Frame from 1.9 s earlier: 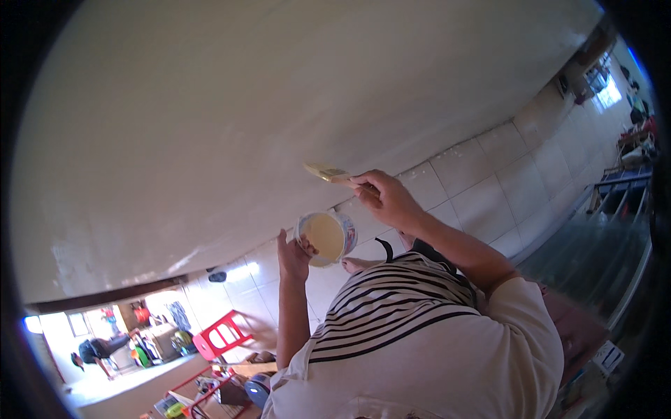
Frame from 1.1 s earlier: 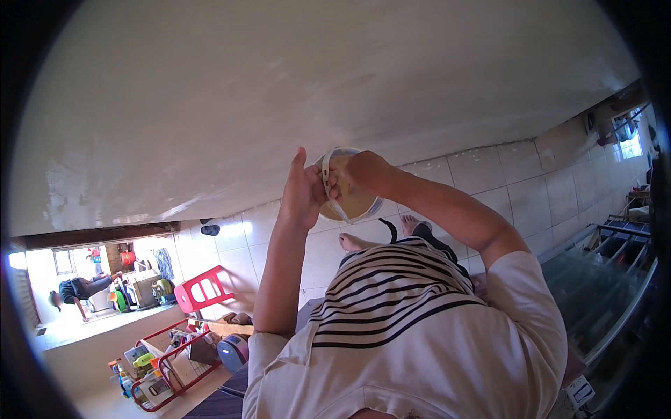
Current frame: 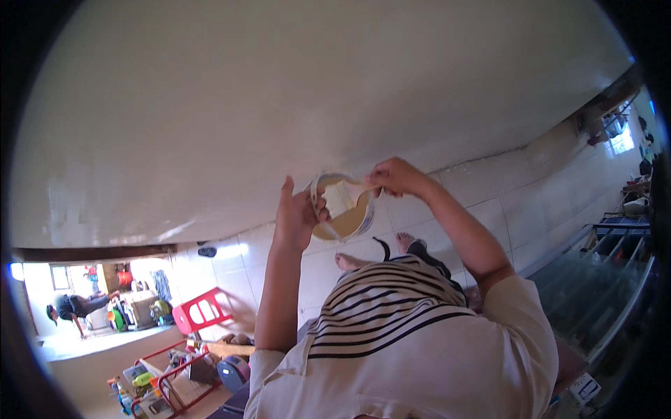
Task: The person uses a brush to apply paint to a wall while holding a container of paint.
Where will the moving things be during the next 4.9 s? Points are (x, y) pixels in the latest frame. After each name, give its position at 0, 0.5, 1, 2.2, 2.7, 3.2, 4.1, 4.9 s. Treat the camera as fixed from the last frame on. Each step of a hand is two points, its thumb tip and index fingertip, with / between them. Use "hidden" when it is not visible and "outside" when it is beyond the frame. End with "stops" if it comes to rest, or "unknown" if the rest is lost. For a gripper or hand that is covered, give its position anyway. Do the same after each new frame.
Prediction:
small plastic paint bucket: (341, 207) (341, 210) (331, 217) (328, 222) (327, 224) (330, 223) (330, 221) (328, 226)
wooden-handled paintbrush: (352, 192) (386, 173) (492, 93) (526, 99) (391, 120) (522, 76) (444, 75) (338, 100)
left hand: (289, 177)/(324, 190) (284, 184)/(317, 197) (279, 193)/(306, 205) (280, 202)/(303, 214) (282, 203)/(304, 215) (286, 205)/(307, 217) stops
right hand: (370, 179)/(373, 185) (417, 174)/(411, 178) (515, 116)/(507, 114) (530, 117)/(526, 114) (397, 148)/(404, 129) (534, 100)/(528, 97) (474, 99)/(466, 98) (358, 135)/(360, 118)

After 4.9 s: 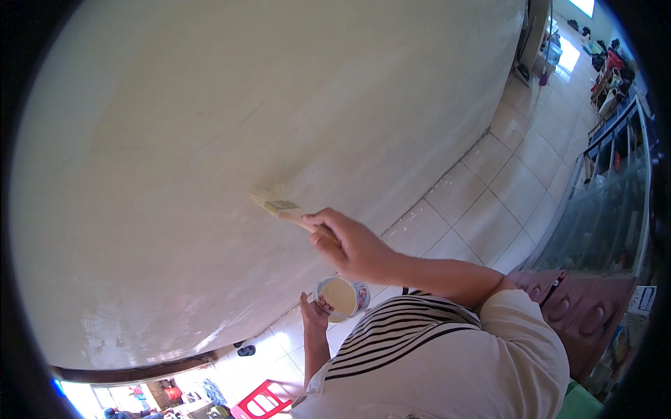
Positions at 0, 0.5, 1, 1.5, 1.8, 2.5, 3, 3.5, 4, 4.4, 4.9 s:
wooden-handled paintbrush: (290, 213) (452, 62) (298, 176) (429, 49) (368, 76) (454, 39) (286, 192) (425, 77) (288, 208) (405, 105) (290, 220)
left hand: (301, 293)/(320, 297) (303, 294)/(321, 298) (304, 292)/(322, 297) (305, 292)/(322, 297) (306, 292)/(323, 298) (308, 294)/(325, 299) (308, 293)/(324, 299) (309, 296)/(325, 301) (309, 298)/(324, 303) stops
right hand: (318, 235)/(315, 218) (461, 77)/(458, 76) (325, 192)/(324, 175) (447, 61)/(443, 61) (374, 104)/(379, 93) (464, 54)/(463, 54) (307, 213)/(308, 195) (436, 100)/(436, 99) (313, 227)/(313, 214) (425, 121)/(424, 120) (315, 233)/(316, 223)

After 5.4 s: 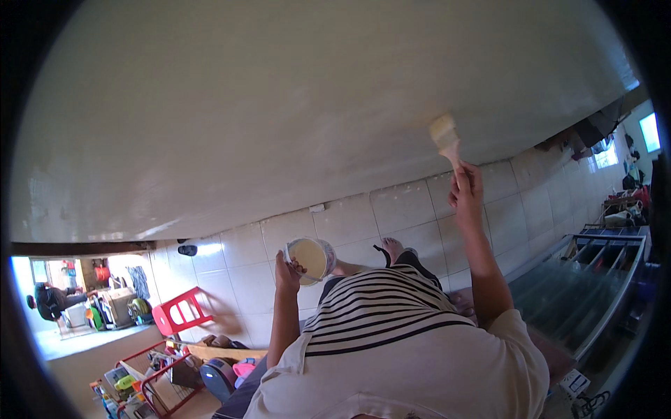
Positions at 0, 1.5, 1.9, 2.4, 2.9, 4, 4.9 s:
small plastic paint bucket: (309, 260) (299, 265) (299, 259) (302, 258) (313, 252) (324, 250) (321, 250)
wooden-handled paintbrush: (450, 148) (306, 252) (315, 242) (326, 239) (335, 238) (493, 155) (459, 147)
left hand: (279, 251)/(293, 259) (262, 247)/(293, 251) (260, 244)/(289, 247) (259, 246)/(289, 248) (263, 243)/(294, 247) (275, 235)/(302, 244) (273, 236)/(298, 245)
right hand: (457, 170)/(455, 167) (309, 251)/(308, 247) (324, 229)/(330, 230) (347, 226)/(349, 231) (361, 231)/(354, 233) (491, 177)/(492, 174) (471, 171)/(469, 166)

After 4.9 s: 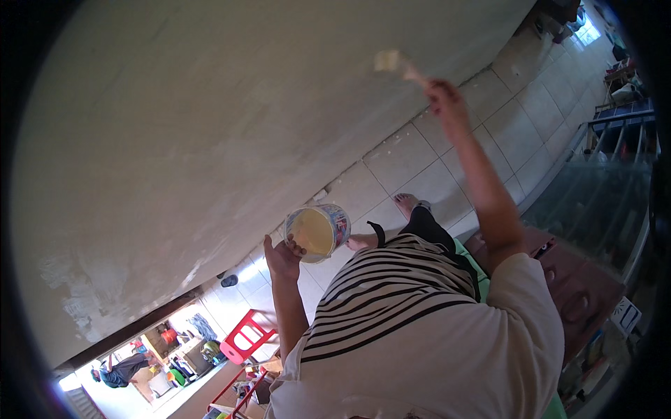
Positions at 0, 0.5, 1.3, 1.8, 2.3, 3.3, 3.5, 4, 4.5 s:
wooden-handled paintbrush: (406, 69) (347, 108) (465, 42) (292, 157) (440, 43) (427, 43) (399, 49) (323, 124) (429, 53)
left hand: (265, 235)/(292, 235) (266, 234)/(292, 235) (271, 233)/(296, 235) (273, 232)/(297, 236) stops
right hand: (432, 88)/(429, 84) (349, 138)/(354, 121) (467, 57)/(466, 55) (315, 165)/(313, 155) (437, 65)/(439, 58) (441, 63)/(440, 59) (401, 75)/(406, 68) (348, 136)/(346, 130) (427, 69)/(429, 69)

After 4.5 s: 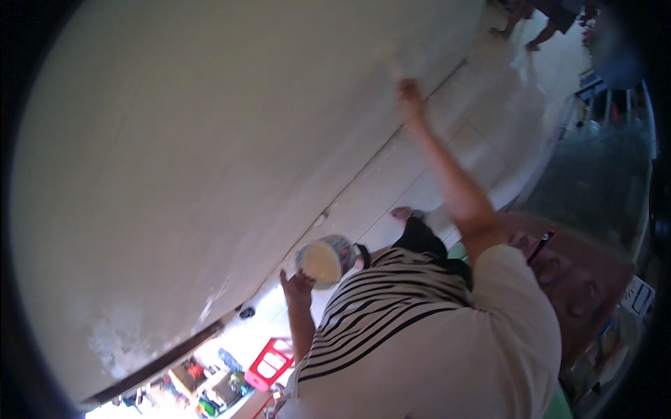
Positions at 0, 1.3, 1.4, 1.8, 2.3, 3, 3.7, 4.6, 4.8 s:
small plastic paint bucket: (324, 262) (330, 256) (331, 253) (322, 254) (315, 267) (339, 233) (369, 219) (374, 214) (375, 213)
wooden-handled paintbrush: (395, 67) (312, 170) (327, 171) (383, 177) (361, 198) (371, 205) (376, 205) (379, 204) (382, 191)
left hand: (280, 270)/(300, 270) (287, 262)/(304, 267) (288, 261)/(304, 266) (289, 259)/(306, 263) (289, 260)/(300, 268) (307, 217)/(326, 226) (324, 179)/(355, 197) (327, 176)/(360, 193) (328, 173)/(362, 191)
right hand: (396, 85)/(398, 84) (328, 180)/(330, 176) (339, 181)/(340, 178) (389, 186)/(390, 186) (370, 208)/(374, 202) (393, 209)/(389, 207) (368, 191)/(379, 195) (374, 192)/(384, 189) (389, 183)/(395, 188)

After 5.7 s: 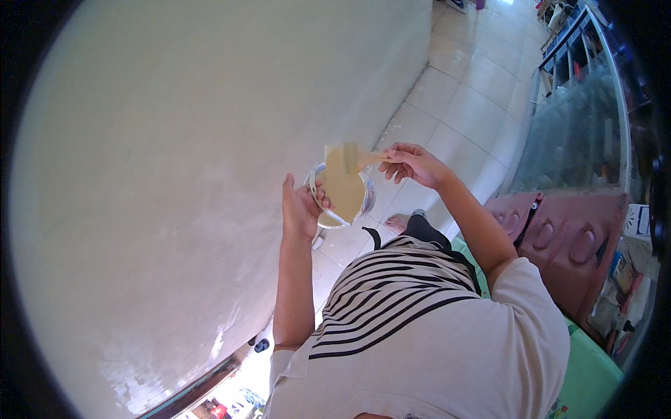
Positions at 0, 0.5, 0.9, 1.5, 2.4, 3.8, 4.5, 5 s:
small plastic paint bucket: (340, 195) (332, 216) (326, 231) (327, 240) (328, 249) (334, 246) (336, 248) (334, 231)
wooden-handled paintbrush: (360, 158) (326, 145) (385, 62) (325, 142) (331, 116) (303, 189) (353, 123) (337, 191)
left hand: (289, 175)/(319, 184) (282, 210)/(309, 215) (278, 235)/(304, 235) (277, 251)/(301, 250) (281, 261)/(302, 260) (299, 258)/(317, 257) (303, 251)/(322, 251) (304, 242)/(325, 235)
right hand: (393, 151)/(385, 154) (346, 146)/(346, 144) (392, 68)/(390, 70) (342, 141)/(338, 140) (347, 123)/(345, 122) (314, 194)/(312, 189) (357, 134)/(358, 131) (351, 188)/(351, 188)

